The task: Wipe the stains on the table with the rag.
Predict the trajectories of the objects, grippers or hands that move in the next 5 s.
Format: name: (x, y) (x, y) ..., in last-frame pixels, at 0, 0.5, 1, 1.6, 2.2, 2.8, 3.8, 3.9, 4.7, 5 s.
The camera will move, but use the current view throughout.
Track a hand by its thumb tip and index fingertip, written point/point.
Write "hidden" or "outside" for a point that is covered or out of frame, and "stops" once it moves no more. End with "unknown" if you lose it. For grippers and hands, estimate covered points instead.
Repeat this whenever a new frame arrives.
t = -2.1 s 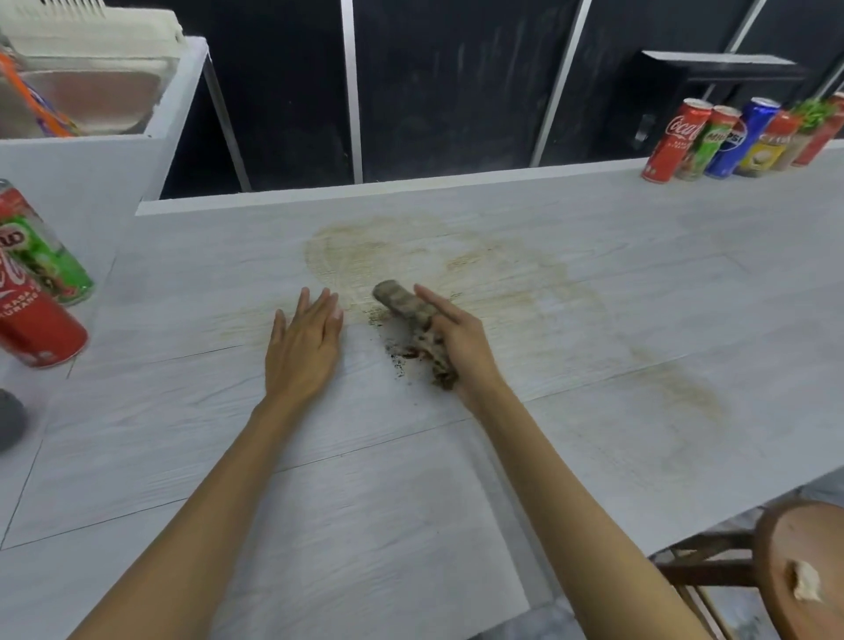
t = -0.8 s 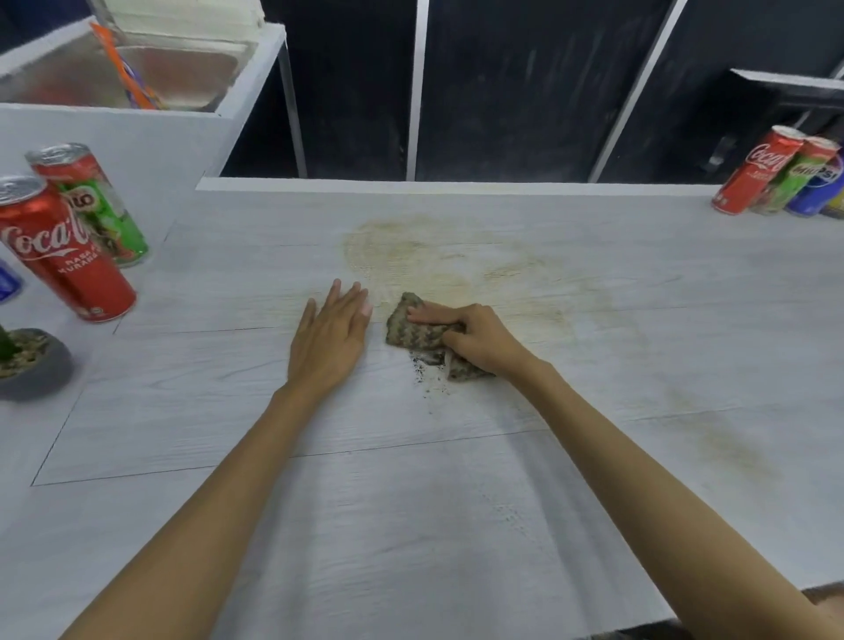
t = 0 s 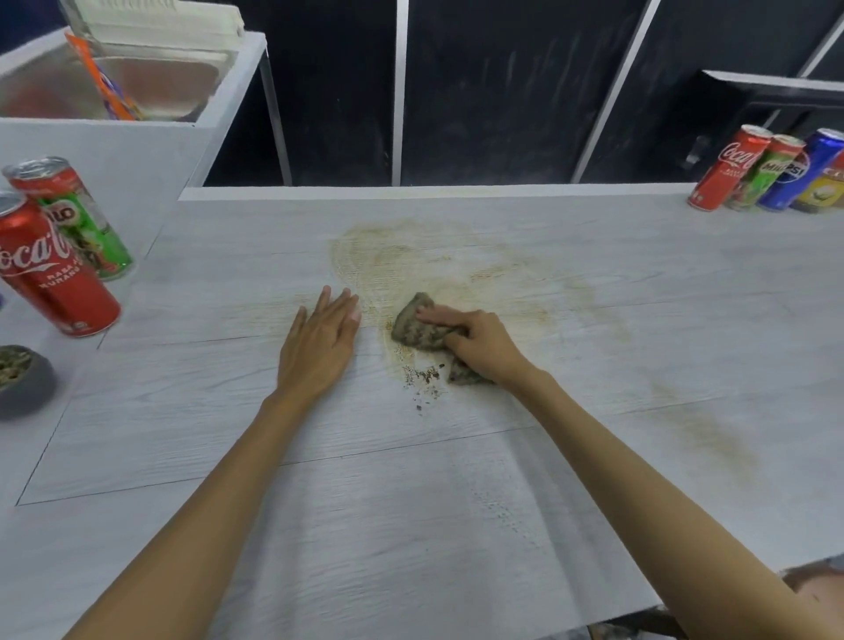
brown zigzag-patterned rag: (433, 334) (467, 299) (418, 384) (430, 374) (541, 354) (418, 421) (449, 355) (469, 304) (424, 384) (483, 284)
left hand: (355, 310)/(354, 290) (356, 311)/(356, 292) (358, 314)/(360, 294) (347, 362)/(344, 326) (339, 358)/(341, 323) (349, 333)/(347, 307) (344, 308)/(338, 288) (339, 306)/(333, 286) (339, 306)/(336, 287) (341, 337)/(332, 313)
right hand: (452, 334)/(424, 310) (479, 292)/(460, 274) (443, 384)/(403, 365) (449, 386)/(425, 347) (554, 351)/(543, 323) (430, 421)/(388, 390) (462, 352)/(423, 340) (484, 300)/(451, 281) (442, 378)/(404, 381) (490, 285)/(460, 259)

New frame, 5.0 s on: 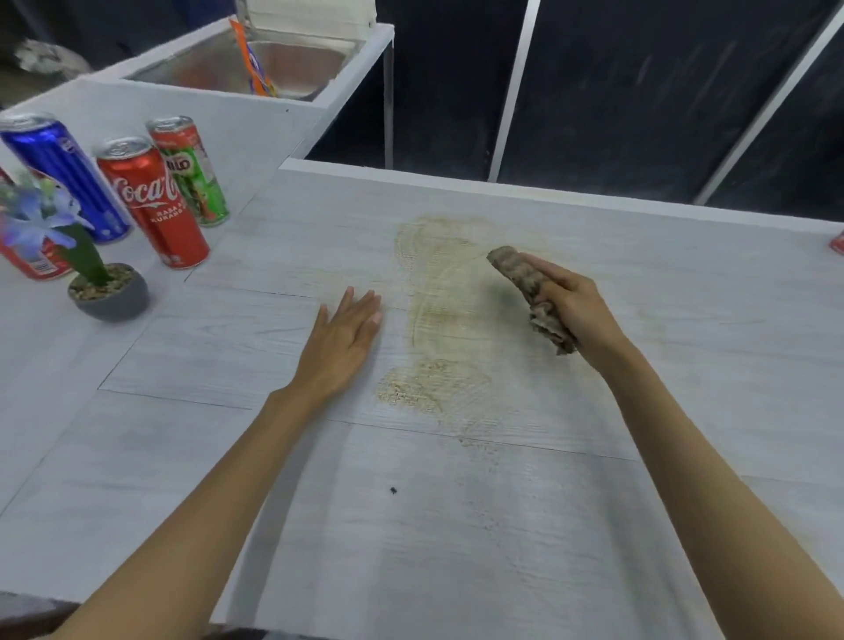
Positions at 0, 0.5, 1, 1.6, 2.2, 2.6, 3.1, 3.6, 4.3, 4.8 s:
brown zigzag-patterned rag: (533, 290) (417, 409) (545, 414) (439, 470) (444, 351) (484, 338) (431, 268) (459, 370) (372, 468) (271, 563)
left hand: (377, 312)/(377, 290) (376, 357)/(384, 329) (365, 396)/(378, 361) (354, 390)/(371, 356) (379, 319)/(386, 297) (368, 289)/(370, 268) (375, 299)/(377, 271) (378, 314)/(386, 287) (354, 399)/(369, 362) (281, 415)/(308, 381)
right hand: (540, 292)/(515, 259) (435, 417)/(394, 390) (551, 430)/(554, 385) (442, 469)/(431, 419) (447, 365)/(453, 324) (503, 339)/(482, 302) (443, 278)/(425, 252) (474, 360)/(435, 335) (390, 494)/(357, 442) (294, 589)/(249, 534)

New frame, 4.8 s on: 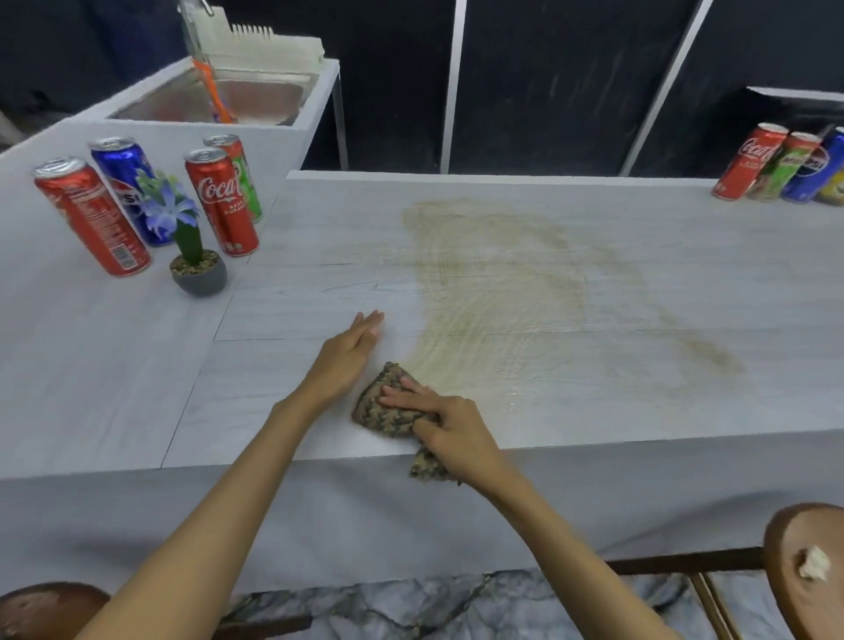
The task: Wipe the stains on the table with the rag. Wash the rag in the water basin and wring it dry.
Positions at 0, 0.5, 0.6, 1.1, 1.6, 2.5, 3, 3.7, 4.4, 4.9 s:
brown zigzag-patterned rag: (398, 413) (220, 493) (147, 544) outside outside outside outside outside outside outside
left hand: (377, 324)/(384, 307) (101, 445)/(166, 439) (30, 518)/(83, 502) outside outside outside outside outside outside outside
right hand: (418, 427)/(378, 398) (225, 491)/(181, 490) (152, 541)/(107, 555) outside outside outside outside outside outside outside

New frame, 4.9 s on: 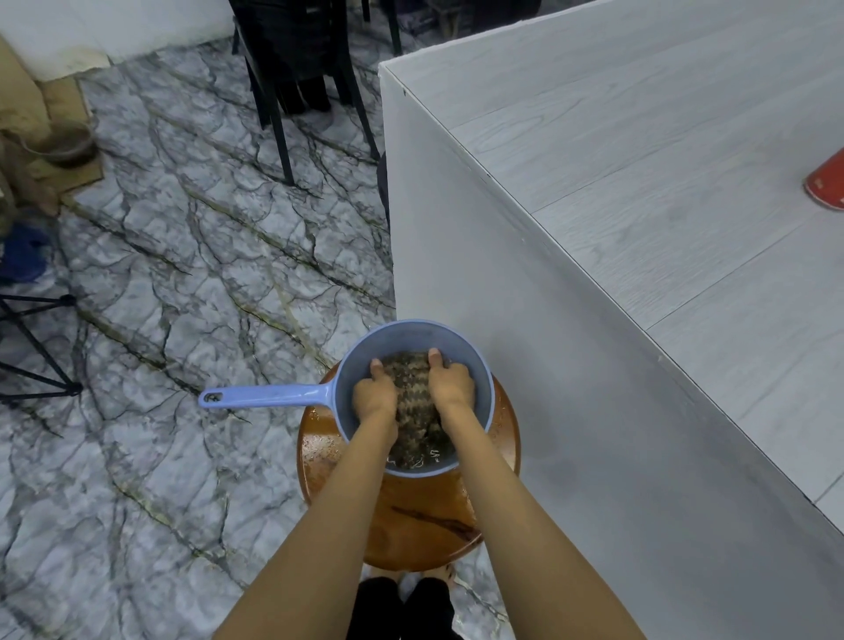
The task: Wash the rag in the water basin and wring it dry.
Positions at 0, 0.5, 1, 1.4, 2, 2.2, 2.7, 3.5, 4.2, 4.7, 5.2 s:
left hand: (376, 359)/(386, 382) (382, 365)/(391, 390) (400, 378)/(395, 388) (380, 376)/(383, 389) (409, 387)/(403, 391) (383, 374)/(390, 397) (413, 370)/(396, 372) (382, 373)/(379, 381) (391, 387)/(391, 371) (417, 379)/(415, 367) (379, 368)/(371, 362)
right hand: (433, 349)/(425, 372) (412, 349)/(423, 366) (393, 356)/(416, 376) (397, 360)/(417, 375) (424, 345)/(424, 378) (398, 366)/(415, 386) (434, 366)/(415, 368) (419, 384)/(422, 368) (412, 389)/(421, 360) (429, 388)/(442, 350) (451, 369)/(437, 360)

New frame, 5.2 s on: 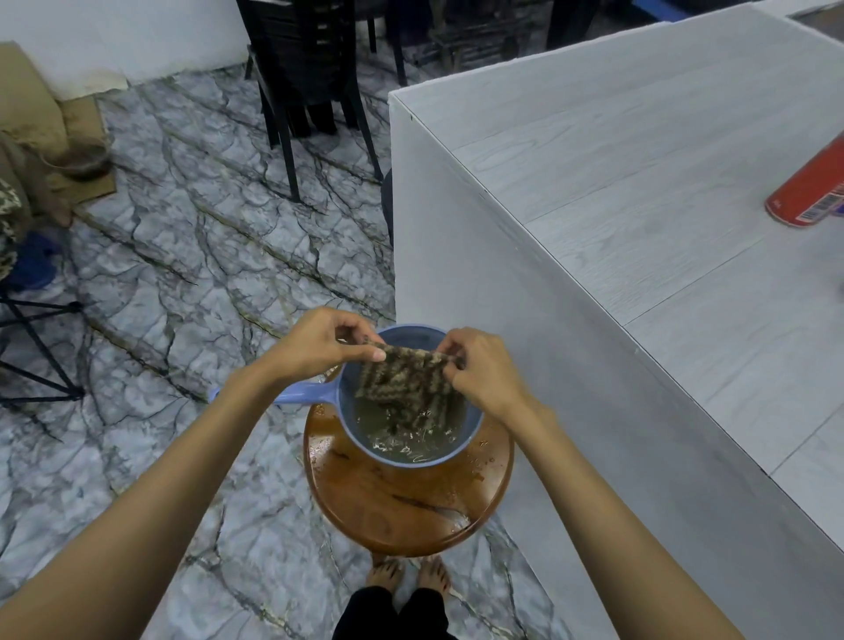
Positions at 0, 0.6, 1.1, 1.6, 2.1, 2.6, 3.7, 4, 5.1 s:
brown zigzag-patterned rag: (407, 384) (415, 346) (423, 353) (417, 343) (414, 413) (412, 409) (406, 418) (415, 422) (414, 402)
left hand: (385, 358)/(379, 352) (371, 308)/(365, 305) (375, 322)/(373, 317) (375, 307)/(374, 303) (380, 388)/(379, 381) (398, 414)/(404, 364) (397, 402)/(393, 372) (398, 360)/(401, 378) (444, 315)/(434, 348)
right hand: (450, 363)/(437, 355) (452, 350)/(444, 337) (450, 330)/(457, 334) (455, 305)/(450, 308) (452, 375)/(438, 378) (411, 432)/(403, 365) (394, 402)/(398, 378) (387, 397)/(399, 398) (373, 421)/(372, 409)

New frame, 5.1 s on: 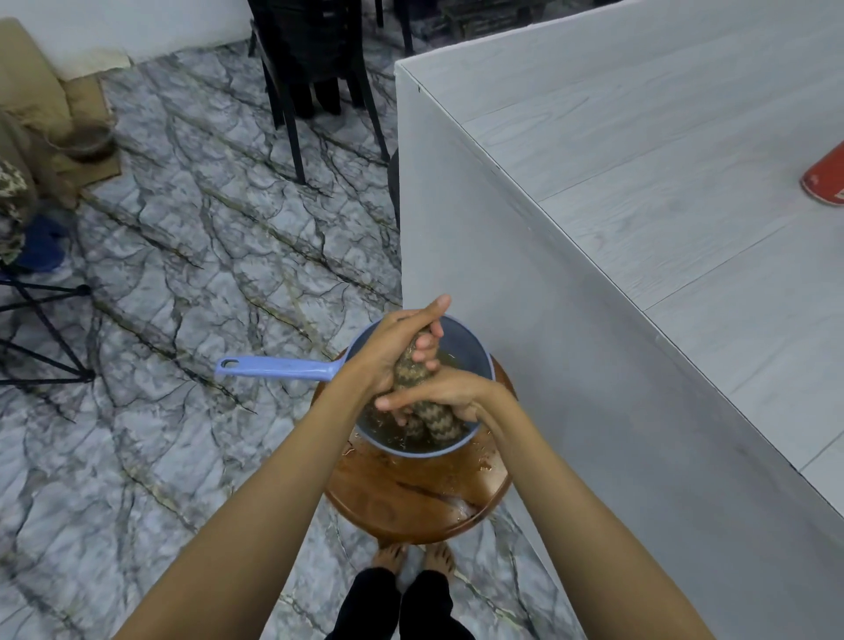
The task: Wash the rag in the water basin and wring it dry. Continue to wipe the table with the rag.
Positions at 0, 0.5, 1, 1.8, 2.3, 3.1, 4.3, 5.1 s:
brown zigzag-patterned rag: (421, 389) (414, 375) (419, 375) (430, 330) (418, 312) (390, 317) outside outside
left hand: (453, 299)/(441, 333) (429, 299)/(426, 340) (395, 294)/(426, 326) (448, 297)/(461, 319) (459, 300)/(428, 321) (431, 298)/(416, 329) outside outside
right hand: (378, 408)/(376, 396) (389, 388)/(392, 396) (406, 375)/(407, 385) (422, 388)/(383, 376) (388, 402)/(406, 394) (406, 379)/(407, 388) outside outside

